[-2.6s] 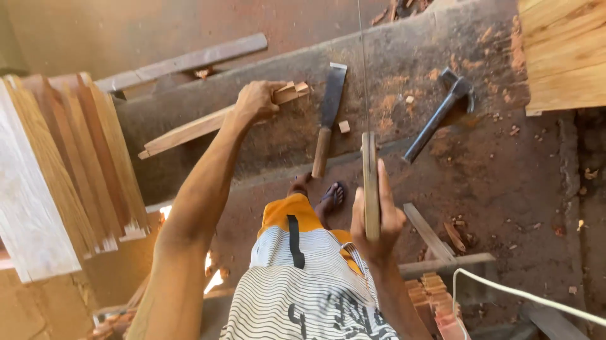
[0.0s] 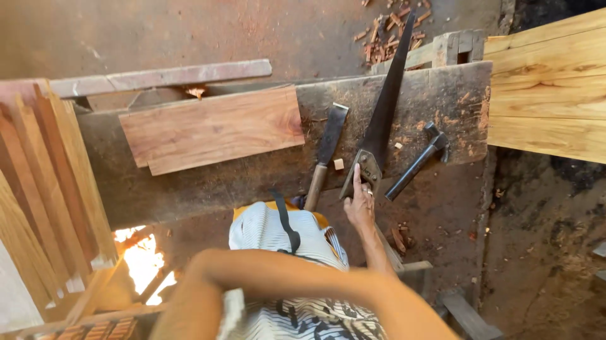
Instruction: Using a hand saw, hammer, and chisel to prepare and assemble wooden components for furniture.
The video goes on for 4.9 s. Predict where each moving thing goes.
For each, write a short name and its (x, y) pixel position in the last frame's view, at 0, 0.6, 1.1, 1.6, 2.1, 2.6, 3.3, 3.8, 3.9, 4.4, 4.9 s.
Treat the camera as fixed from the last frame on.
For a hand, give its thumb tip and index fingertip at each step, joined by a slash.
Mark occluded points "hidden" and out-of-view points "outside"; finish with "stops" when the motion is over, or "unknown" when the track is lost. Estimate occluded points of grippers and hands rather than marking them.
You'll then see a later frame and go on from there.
reddish wooden board with tenons: (214, 129) (214, 124) (205, 124) (224, 105) (229, 107) (222, 101) (226, 100) stops
hand saw with wooden handle: (383, 115) (383, 110) (385, 107) (385, 109) (397, 118) (328, 121) (324, 151) (315, 97) (316, 97) (326, 149) (319, 138)
right hand: (350, 195)/(361, 162) (350, 194)/(360, 162) (351, 193)/(361, 161) (350, 187)/(364, 159) (384, 180)/(399, 164) (343, 179)/(349, 158) (346, 226)/(352, 207) (329, 159)/(336, 141) (330, 162)/(337, 142) (343, 215)/(349, 197) (337, 209)/(344, 192)

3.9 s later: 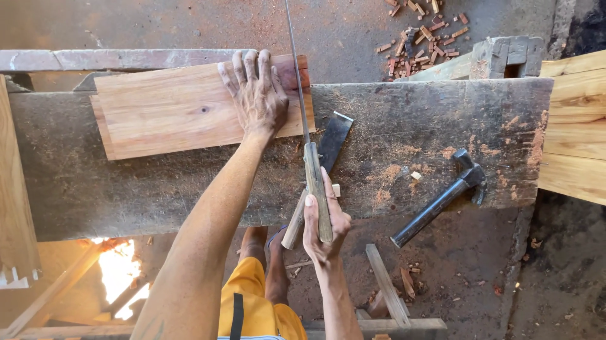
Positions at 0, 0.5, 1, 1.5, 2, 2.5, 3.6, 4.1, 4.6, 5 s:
hand saw with wooden handle: (303, 109) (314, 181) (310, 164) (301, 96) (306, 130) hidden (314, 183) (304, 108) (296, 51) (314, 178)
right hand: (314, 200)/(327, 173) (327, 277)/(339, 251) (323, 263)/(336, 240) (311, 189)/(323, 163) (317, 226)/(330, 198) unknown

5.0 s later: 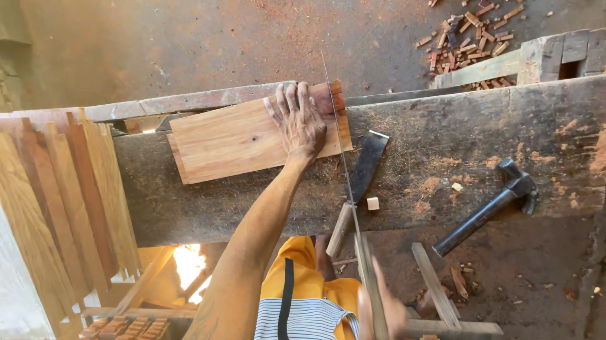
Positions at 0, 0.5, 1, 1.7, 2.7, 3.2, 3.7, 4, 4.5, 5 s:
reddish wooden board with tenons: (259, 133) (260, 135) (262, 135) (261, 133) (259, 134) (262, 131) (258, 133) (258, 138) (249, 181) (258, 190)
hand saw with wooden handle: (351, 196) (353, 216) (346, 157) (355, 214) (332, 82) (337, 122) (442, 188) (444, 214) (435, 210) (434, 204)
left hand: (313, 101)/(304, 85) (313, 102)/(304, 85) (314, 100)/(305, 83) (313, 101)/(304, 83) (312, 103)/(304, 84) (313, 101)/(303, 82) (318, 100)/(302, 78) (305, 137)/(301, 95) (303, 186)/(313, 162) (297, 213)/(323, 174)
right hand: (363, 304)/(373, 277) (362, 297)/(377, 270) (354, 249)/(364, 221) (363, 290)/(376, 263) (340, 172)/(351, 148) (347, 207)/(353, 185) outside/(450, 323) (437, 314)/(456, 286) (428, 310)/(444, 282) (425, 306)/(440, 279)

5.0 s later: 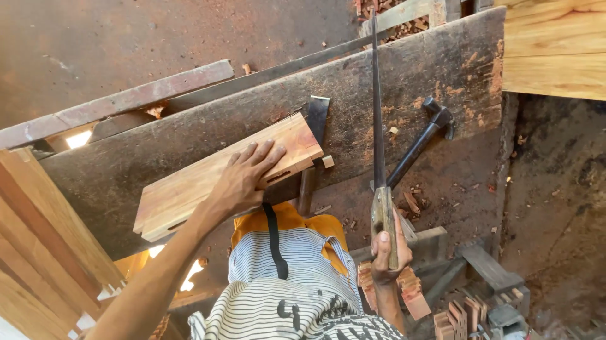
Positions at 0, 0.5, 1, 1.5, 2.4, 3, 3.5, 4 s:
reddish wooden board with tenons: (225, 177) (215, 175) (206, 132) (210, 130) (213, 130) (215, 126) (215, 125) (223, 176)
hand saw with wooden handle: (380, 151) (376, 156) (310, 138) (320, 184) (321, 184) (322, 185) (333, 136) (407, 177)
left hand: (267, 188)/(282, 147) (252, 167)/(266, 141) (261, 98)/(231, 76) (263, 92)/(235, 70) (265, 94)/(238, 71) (263, 93)/(238, 70) (262, 91)/(235, 67) (270, 169)/(265, 157)
right hand: (386, 233)/(394, 209) (382, 236)/(391, 210) (344, 228)/(348, 202) (355, 263)/(357, 241) unknown

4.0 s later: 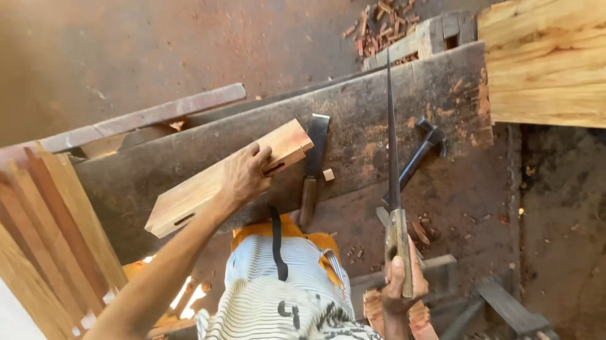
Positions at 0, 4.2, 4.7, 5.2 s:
reddish wooden board with tenons: (227, 178) (200, 154) (257, 126) (335, 104)
hand saw with wooden handle: (394, 179) hidden (404, 177) (357, 149)
left hand: (270, 174)/(266, 162) (156, 198)/(145, 208) (195, 136)/(187, 137) (253, 93)/(247, 85)

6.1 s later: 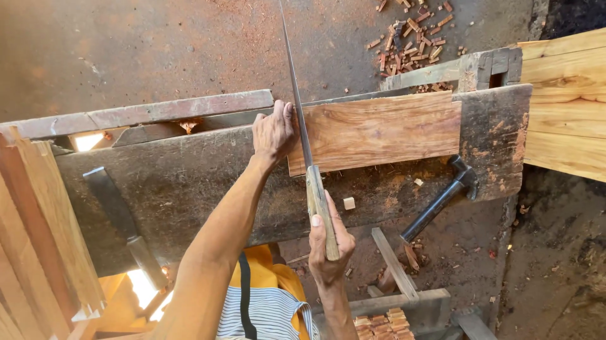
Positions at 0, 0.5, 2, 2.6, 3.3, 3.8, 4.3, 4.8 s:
hand saw with wooden handle: (304, 137) (306, 147) (320, 228) (315, 203) (302, 143) (302, 138) (306, 165) (307, 174)
right hand: (320, 218)/(327, 193) (320, 222)/(328, 197) (340, 316)/(348, 283) (337, 289)/(342, 265) (318, 234)/(323, 211) (317, 227)/(324, 204) (321, 252)/(329, 230) (320, 253)/(326, 228)

